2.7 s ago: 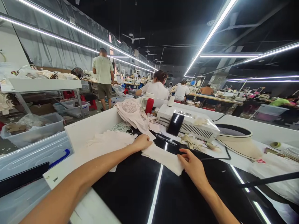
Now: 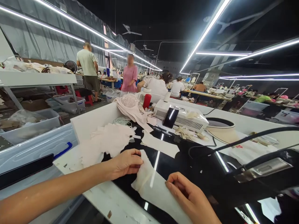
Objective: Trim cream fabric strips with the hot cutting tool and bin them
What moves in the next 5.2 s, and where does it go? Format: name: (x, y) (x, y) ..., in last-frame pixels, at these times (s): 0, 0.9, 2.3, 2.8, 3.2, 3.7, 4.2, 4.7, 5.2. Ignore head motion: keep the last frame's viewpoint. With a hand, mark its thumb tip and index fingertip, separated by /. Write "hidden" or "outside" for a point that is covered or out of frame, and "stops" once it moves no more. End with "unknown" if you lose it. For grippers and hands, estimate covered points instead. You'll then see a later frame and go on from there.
cream fabric piece: (156, 190) (161, 208) (167, 209) (170, 212) (166, 207) (164, 208) (165, 210) (163, 206) (161, 206)
black hot cutting tool: (259, 177) (259, 177) hidden (250, 177) (210, 144) (203, 148) (205, 150) (204, 148) (200, 148)
left hand: (147, 163)/(143, 157) (145, 173)/(154, 178) (142, 176)/(150, 181) (146, 178)/(154, 184) (143, 180)/(152, 186) (144, 182)/(154, 186) (143, 181)/(153, 185) (141, 180)/(153, 182) (138, 178)/(152, 181)
right hand: (166, 182)/(169, 192) (174, 205)/(171, 198) unknown

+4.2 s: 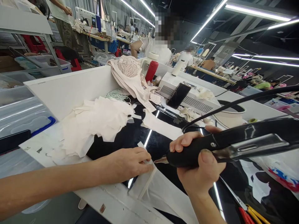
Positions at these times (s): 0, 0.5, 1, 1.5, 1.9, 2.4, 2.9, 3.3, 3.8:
cream fabric piece: (162, 193) (161, 190) (159, 190) (158, 191) (158, 190) (159, 187) (158, 187) (156, 188) (155, 188)
black hot cutting tool: (234, 144) (233, 142) (224, 141) (222, 140) (223, 139) (244, 148) (210, 135) (204, 132) (205, 133)
left hand: (140, 164)/(151, 168) (138, 163)/(152, 166) (136, 163)/(150, 165) (134, 163)/(149, 165) (132, 161)/(149, 164) (134, 149)/(141, 150) (136, 155)/(146, 157) (133, 157)/(145, 160) (131, 157)/(144, 161)
right hand: (200, 145)/(208, 129) (196, 145)/(206, 131) (194, 145)/(202, 130) (197, 146)/(202, 129) (199, 142)/(204, 129) (223, 155)/(231, 141) (192, 139)/(202, 127) (183, 136)/(192, 125) (184, 136)/(192, 125)

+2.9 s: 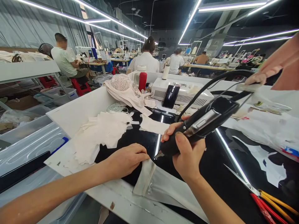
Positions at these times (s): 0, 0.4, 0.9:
black hot cutting tool: (199, 126) (190, 124) (191, 124)
right hand: (173, 131)/(182, 120) (166, 130)/(175, 120) (166, 130)/(175, 120)

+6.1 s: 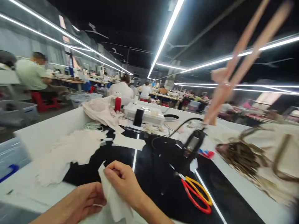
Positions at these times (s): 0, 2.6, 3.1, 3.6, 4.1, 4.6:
cream fabric piece: (114, 198) hidden (72, 155) (73, 155) (91, 163) (120, 175)
right hand: (101, 170)/(104, 179) (122, 165)/(122, 167) (124, 167)/(122, 166) (125, 167)/(122, 168) (125, 161)/(122, 161) (129, 165)/(123, 170)

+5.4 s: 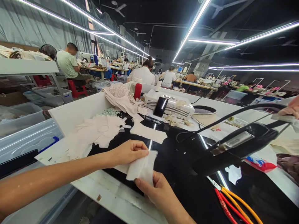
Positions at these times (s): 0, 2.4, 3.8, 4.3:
black hot cutting tool: (234, 148) hidden (247, 185) (245, 183)
left hand: (153, 154)/(145, 157) (157, 189)/(160, 192) (165, 203)/(160, 197) (165, 193)/(162, 195)

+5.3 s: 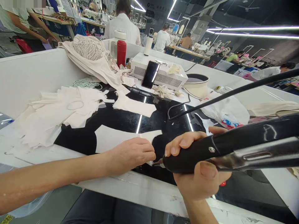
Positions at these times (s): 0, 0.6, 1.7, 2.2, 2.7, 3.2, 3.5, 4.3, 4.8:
cream fabric piece: (124, 138) (124, 137) (125, 138) (125, 138) (124, 136) (115, 144) (111, 142) stops
black hot cutting tool: (234, 149) (225, 149) (223, 146) (223, 145) (224, 144) (261, 131) (252, 128) (245, 123) (240, 120)
left hand: (148, 155)/(149, 162) (145, 159)/(151, 164) (146, 161)/(151, 166) (147, 161)/(151, 165) (146, 159)/(153, 162) (140, 182)/(144, 176) (154, 162)/(160, 158) unknown
right hand: (197, 158)/(212, 131) (198, 157)/(212, 130) (199, 154)/(214, 128) (196, 149)/(210, 127) (192, 149)/(207, 129) (221, 131)/(235, 120) (213, 131)/(225, 118) unknown

